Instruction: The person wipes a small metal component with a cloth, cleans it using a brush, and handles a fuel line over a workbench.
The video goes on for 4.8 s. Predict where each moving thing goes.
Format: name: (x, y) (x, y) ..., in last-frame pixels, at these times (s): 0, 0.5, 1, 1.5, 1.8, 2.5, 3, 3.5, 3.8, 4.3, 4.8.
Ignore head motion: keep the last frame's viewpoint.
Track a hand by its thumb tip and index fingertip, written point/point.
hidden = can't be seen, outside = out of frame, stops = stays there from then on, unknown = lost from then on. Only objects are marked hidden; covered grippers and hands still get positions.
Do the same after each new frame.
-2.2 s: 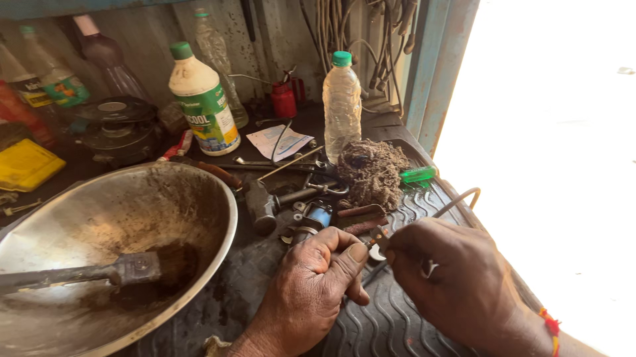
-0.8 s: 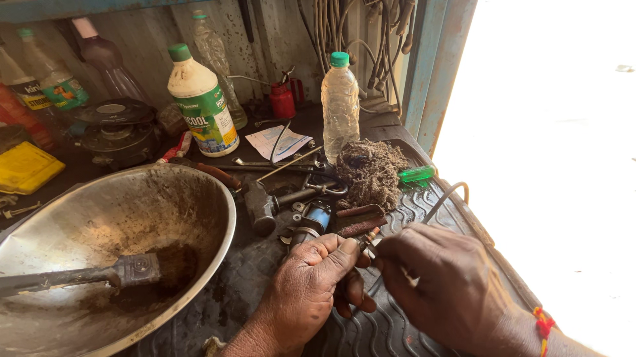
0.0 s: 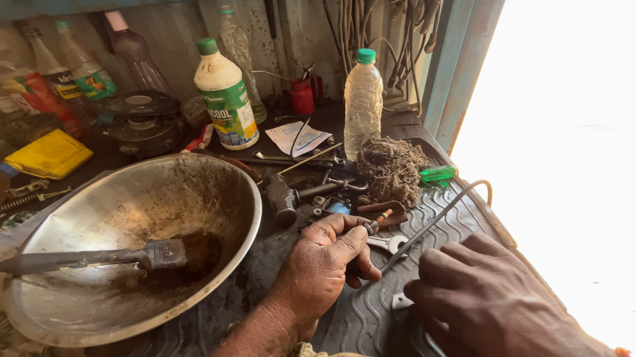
bent metal fuel line with copper tip: (437, 216) (436, 221) (459, 199) (375, 233) (491, 194) (500, 211) (396, 239) (391, 237) (502, 203) (499, 204) (508, 210)
dirty tan cloth: (323, 352) (378, 321) (397, 308) (393, 281) (380, 294) (386, 299) (400, 273) (398, 285) (394, 299) (387, 302) (393, 301)
flat steel blade: (402, 300) (436, 288) (436, 288) (436, 288) (436, 288) (436, 288) (436, 288) hidden hidden hidden hidden
left hand: (360, 228)/(373, 236) (369, 231)/(377, 238) (365, 230)/(372, 240) (370, 238)/(382, 241) (369, 243)/(381, 248) (383, 253)/(396, 254) (381, 248)/(388, 251) (388, 240)/(391, 250) (389, 247)/(393, 249) (387, 246)/(389, 250) (393, 251)/(395, 250)
right hand: (428, 324)/(422, 310) (453, 309)/(460, 310) (419, 247)/(422, 249) (418, 212)/(420, 188) (395, 238)/(377, 227) (407, 250)/(400, 237) (459, 197)/(456, 190) (426, 230)/(417, 215) (408, 252)/(392, 232) (395, 236)/(390, 230) (398, 235)/(406, 237)

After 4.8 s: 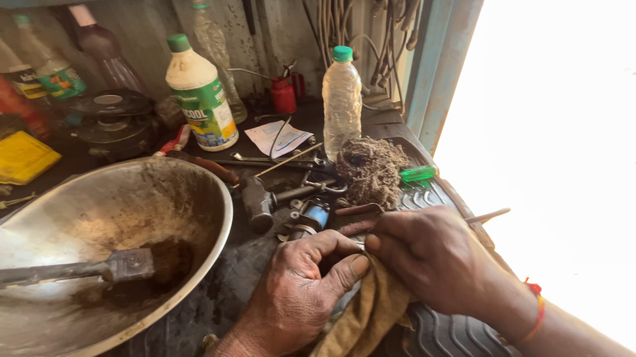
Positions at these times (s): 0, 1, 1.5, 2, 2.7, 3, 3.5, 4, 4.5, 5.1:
bent metal fuel line with copper tip: (483, 217) (486, 222) (419, 201) (394, 222) (334, 219) (453, 173) (462, 190) (482, 206) (469, 206) (475, 219)
dirty tan cloth: (370, 309) (387, 317) (376, 315) (401, 310) (345, 281) (341, 292) (350, 285) (356, 276) (357, 309) (357, 305)
left hand: (366, 261)/(369, 259) (367, 260)/(362, 259) (328, 222)/(333, 245) (323, 218)/(331, 239) (323, 221)/(329, 243) (322, 225)/(330, 237) (330, 225)/(333, 242) (340, 229)/(344, 247) (340, 236)/(342, 252) (336, 233)/(337, 257)
right hand: (373, 242)/(382, 244) (415, 305)/(417, 288) (420, 308)/(408, 291) (410, 207)/(409, 201) (381, 202)/(367, 179) (349, 223)/(340, 210) (350, 219)/(362, 215) (362, 194)/(364, 199) (347, 247)/(332, 220) (349, 227)/(360, 225)

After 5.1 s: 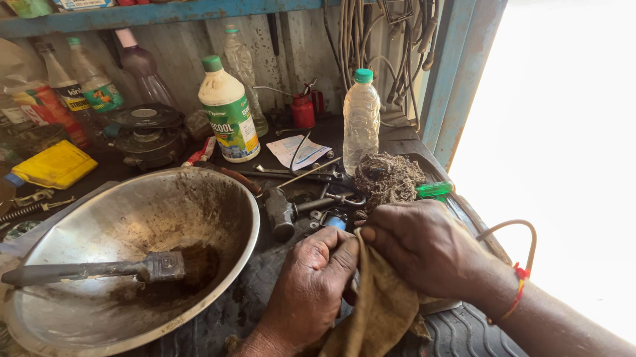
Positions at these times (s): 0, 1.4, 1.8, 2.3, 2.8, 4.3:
bent metal fuel line with copper tip: (490, 230) (454, 253) (506, 225) (508, 231) (513, 230) (518, 229)
dirty tan cloth: (380, 305) (398, 295) stops
left hand: (356, 240)/(356, 263) (358, 239)/(359, 259) (353, 237)/(347, 271) (360, 245)/(359, 255) (368, 252)/(372, 255) (368, 251)/(368, 276)
right hand: (368, 235)/(378, 234) (411, 179)/(408, 194) (387, 235)/(378, 229) (380, 237)/(379, 241) (383, 237)/(384, 238) (388, 228)/(387, 235)

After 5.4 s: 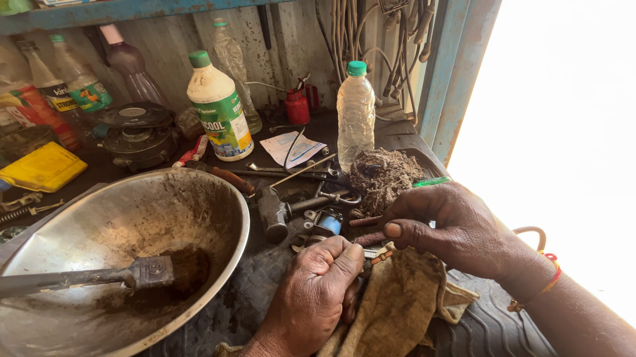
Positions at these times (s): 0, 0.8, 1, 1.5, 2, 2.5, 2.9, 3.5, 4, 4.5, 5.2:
bent metal fuel line with copper tip: (522, 230) (523, 225) (458, 259) (459, 259) (501, 226) (503, 235) (488, 246) (507, 236) (503, 246) (506, 238) (513, 239)
dirty tan cloth: (397, 302) (394, 298) (401, 286) (405, 283) (384, 300) (382, 314) (372, 311) (377, 310) (374, 311) (379, 309) (381, 306)
left hand: (362, 244)/(358, 278) (362, 246)/(366, 265) (359, 242)/(359, 279) (362, 242)/(370, 270) (353, 238)/(356, 265) (356, 247)/(352, 257) (359, 249)/(355, 254) (360, 247)/(355, 252) (359, 247)/(361, 251) (359, 248)/(360, 247) (375, 258)/(371, 258)
right hand: (386, 231)/(388, 231) (402, 240)/(391, 229) (415, 214)/(415, 208) (415, 211)/(413, 204) (374, 258)/(366, 239) (363, 253)/(364, 248) (359, 232)/(359, 229) (371, 259)/(357, 241) (365, 242)/(357, 241) (372, 253)/(357, 240) (375, 246)/(370, 231)

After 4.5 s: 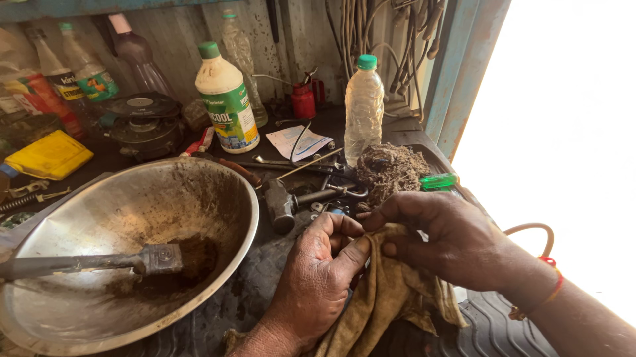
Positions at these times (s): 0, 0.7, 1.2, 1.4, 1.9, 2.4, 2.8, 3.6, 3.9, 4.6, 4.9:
bent metal fuel line with copper tip: (514, 230) (521, 231) (515, 234) (388, 243) (455, 263) (479, 244) (543, 269) (324, 207) (308, 182) (281, 196) (287, 183)
dirty tan cloth: (390, 295) (391, 292) (383, 287) (401, 293) (417, 302) stops
left hand: (365, 238)/(366, 237) (381, 247)/(376, 248) (380, 244)/(378, 251) (377, 242)/(377, 253) (378, 247)/(384, 262) (402, 260)/(404, 255) (428, 333)/(439, 297) (369, 241)/(362, 227) (346, 213)/(339, 203) (312, 197)/(317, 198) (317, 181)/(311, 187)
right hand: (378, 242)/(363, 229) (381, 236)/(376, 221) (389, 223)/(384, 213) (413, 244)/(398, 238) (447, 170)/(450, 168) (555, 248)/(539, 239) outside (433, 200)/(425, 205) (393, 202)/(382, 212) (364, 292)/(349, 272) (373, 276)/(360, 254)

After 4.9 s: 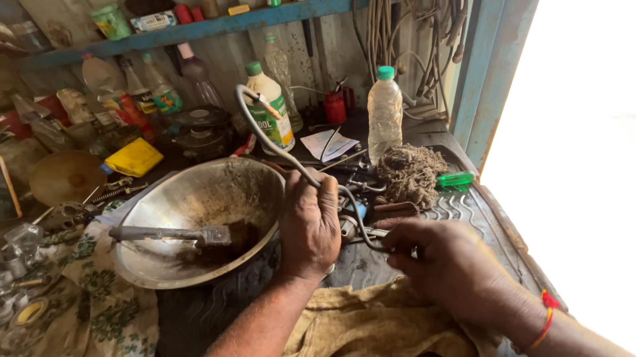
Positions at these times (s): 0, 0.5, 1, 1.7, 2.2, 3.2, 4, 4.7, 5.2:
bent metal fuel line with copper tip: (310, 178) (322, 140) (316, 139) (305, 127) (307, 130) (301, 128) (369, 221) (327, 187) (327, 183)
dirty tan cloth: (373, 325) (373, 325) (373, 325) (373, 325) (373, 325) (373, 325) (373, 325) (373, 325) (423, 215)
left hand: (332, 176)/(328, 181) (318, 145)/(338, 165) (314, 144)/(334, 170) (308, 135)/(325, 163) (311, 133)/(327, 165) (305, 135)/(324, 165) (362, 168)/(346, 158) (410, 206)/(413, 197) (411, 211)/(412, 213)
right hand: (383, 259)/(373, 241) (415, 235)/(393, 206) (413, 215)/(406, 206) (408, 222)/(394, 200) (408, 227)/(408, 218) (433, 212)/(407, 200) (419, 221)/(411, 216) (432, 254)/(454, 258) (444, 204)/(442, 214)

